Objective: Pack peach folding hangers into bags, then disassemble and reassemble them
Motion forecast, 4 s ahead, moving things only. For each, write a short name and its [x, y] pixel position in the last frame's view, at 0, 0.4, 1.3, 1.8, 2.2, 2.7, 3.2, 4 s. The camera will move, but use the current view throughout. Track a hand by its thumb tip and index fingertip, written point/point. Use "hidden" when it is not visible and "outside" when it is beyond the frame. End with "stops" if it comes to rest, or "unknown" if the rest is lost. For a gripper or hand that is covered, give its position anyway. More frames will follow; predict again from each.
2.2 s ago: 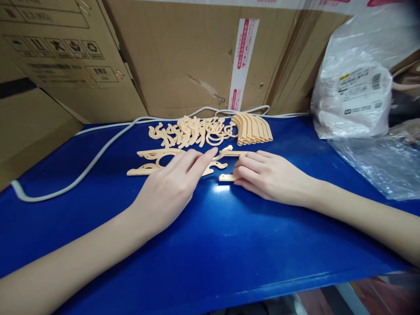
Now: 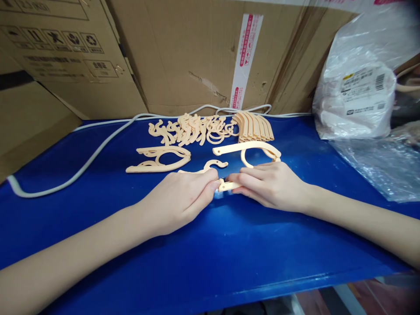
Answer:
peach folding hanger body with hook: [255, 161] [252, 162] [247, 168] [252, 165] [252, 165] [252, 165] [252, 166] [246, 168]
peach hanger end extension: [217, 183] [213, 184] [214, 185] [214, 185] [210, 190] [210, 190] [211, 192] hidden
left hand: [218, 182]/[209, 197] [219, 189]/[204, 192] [219, 186]/[205, 181] [220, 186]/[205, 187] [217, 188]/[205, 192] [217, 187]/[205, 193] [216, 187]/[202, 196] [218, 187]/[212, 188]
right hand: [235, 191]/[230, 182] [232, 189]/[228, 182] [229, 190]/[234, 192] [231, 189]/[234, 188] [231, 190]/[234, 189] [231, 191]/[235, 189] [232, 191]/[231, 188] [241, 178]/[236, 171]

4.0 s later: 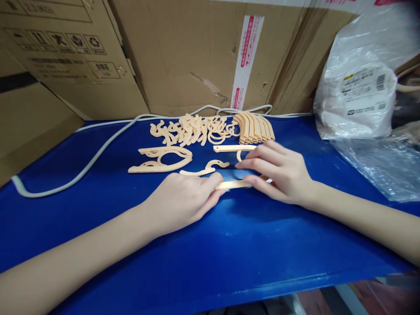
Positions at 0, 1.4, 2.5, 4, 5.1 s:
peach folding hanger body with hook: [248, 168] [248, 175] [247, 177] [241, 179] [242, 188]
peach hanger end extension: hidden hidden [236, 199] [228, 191] [230, 196]
left hand: [221, 187]/[214, 188] [213, 203]/[228, 200] [223, 199]/[231, 194] [226, 199]/[225, 190] [227, 204]/[230, 192]
right hand: [244, 178]/[238, 171] [246, 155]/[241, 161] [244, 157]/[239, 159] [248, 166]/[237, 171] [242, 176]/[238, 180]

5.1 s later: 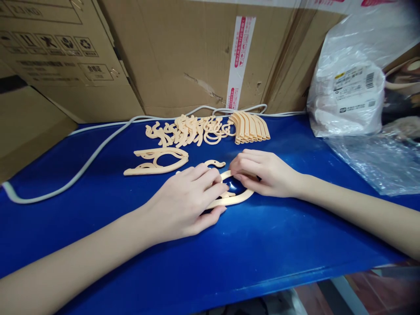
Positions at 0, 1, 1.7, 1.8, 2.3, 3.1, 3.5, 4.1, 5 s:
peach folding hanger body with hook: [236, 187] [260, 224] [222, 200] [217, 199] [200, 189] [205, 185] [199, 180] [200, 175] [198, 175]
peach hanger end extension: [225, 195] hidden [211, 176] [211, 176] hidden hidden hidden hidden hidden
peach hanger end extension: [207, 164] [202, 170] [266, 142] [267, 145] [247, 177] [235, 160] [232, 166] [233, 168] [234, 173]
left hand: [221, 204]/[225, 192] [229, 225]/[242, 226] [219, 191]/[213, 190] [215, 187]/[213, 185] [203, 172]/[211, 171] [223, 199]/[224, 182] [222, 199]/[218, 197] [219, 181]/[214, 185] [219, 185]/[219, 185]
right hand: [237, 176]/[232, 179] [222, 169]/[218, 165] [258, 122]/[253, 122] [253, 130]/[245, 132] [234, 185]/[237, 185] [237, 163]/[232, 159] [235, 170]/[234, 172] [234, 170]/[234, 175] [230, 177]/[235, 184]

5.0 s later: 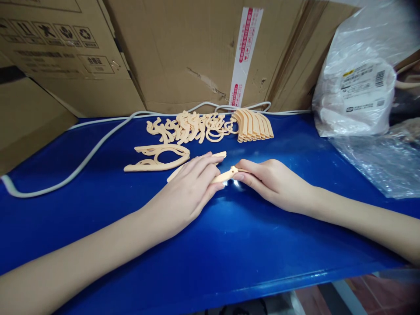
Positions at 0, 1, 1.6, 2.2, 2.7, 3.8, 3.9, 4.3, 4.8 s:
peach folding hanger body with hook: [200, 172] [200, 173] [200, 175] [200, 175] [200, 177] [210, 193] [211, 192] [210, 187] [210, 187]
peach hanger end extension: [238, 171] [240, 177] [246, 180] [248, 182] [249, 184] [269, 210] [268, 209] [252, 178] [232, 194]
left hand: [222, 184]/[222, 183] [223, 186]/[223, 183] [222, 188]/[221, 187] [223, 189]/[221, 188] [222, 190]/[223, 186] [216, 187]/[226, 171] [217, 185]/[225, 169] [217, 178]/[220, 166] [215, 174]/[220, 166]
right hand: [233, 176]/[238, 183] [238, 179]/[237, 175] [236, 182]/[235, 177] [236, 184]/[237, 178] [234, 186]/[239, 178] [251, 244]/[262, 205] [250, 244]/[257, 203] [244, 218]/[237, 176] [243, 218]/[235, 193]

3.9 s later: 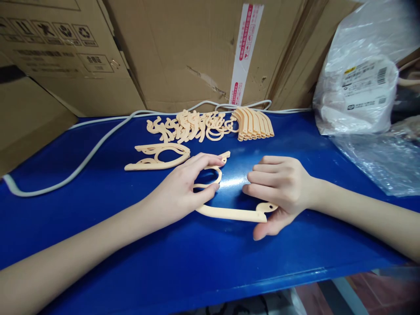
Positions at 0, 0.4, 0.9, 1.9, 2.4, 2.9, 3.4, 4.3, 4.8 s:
peach folding hanger body with hook: [211, 190] [211, 185] [211, 185] [209, 183] [212, 183] [215, 185] [228, 189] [227, 162] [227, 163]
peach hanger end extension: hidden hidden hidden hidden hidden [212, 165] [214, 175] [208, 173] [209, 175]
peach hanger end extension: [269, 207] [253, 176] [233, 191] hidden hidden [224, 181] [236, 180] hidden hidden
left hand: [217, 183]/[225, 167] [217, 176]/[221, 164] [216, 172]/[220, 164] [217, 180]/[221, 172] [215, 172]/[223, 172] [196, 172]/[219, 168] [206, 182]/[222, 165] [220, 180]/[219, 147] [222, 185]/[220, 149]
right hand: [250, 241]/[258, 201] [245, 215]/[238, 174] [243, 215]/[236, 191] [237, 201]/[228, 194] [240, 189]/[230, 187] [241, 177]/[228, 170] [237, 178]/[232, 164] [241, 153]/[249, 168] [241, 156]/[247, 170]

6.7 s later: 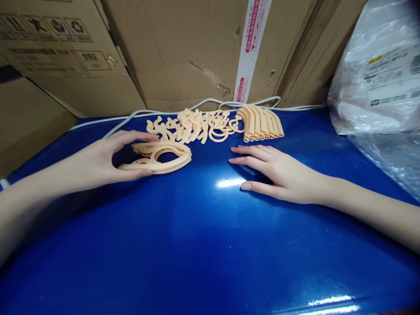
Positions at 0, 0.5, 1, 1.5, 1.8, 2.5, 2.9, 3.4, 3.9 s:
left hand: [154, 170]/[157, 140] [154, 171]/[156, 140] [138, 178]/[144, 133] [133, 171]/[139, 131] [130, 171]/[139, 132] [132, 171]/[140, 134] [129, 166]/[138, 134] [137, 150]/[138, 138] [139, 149]/[140, 137]

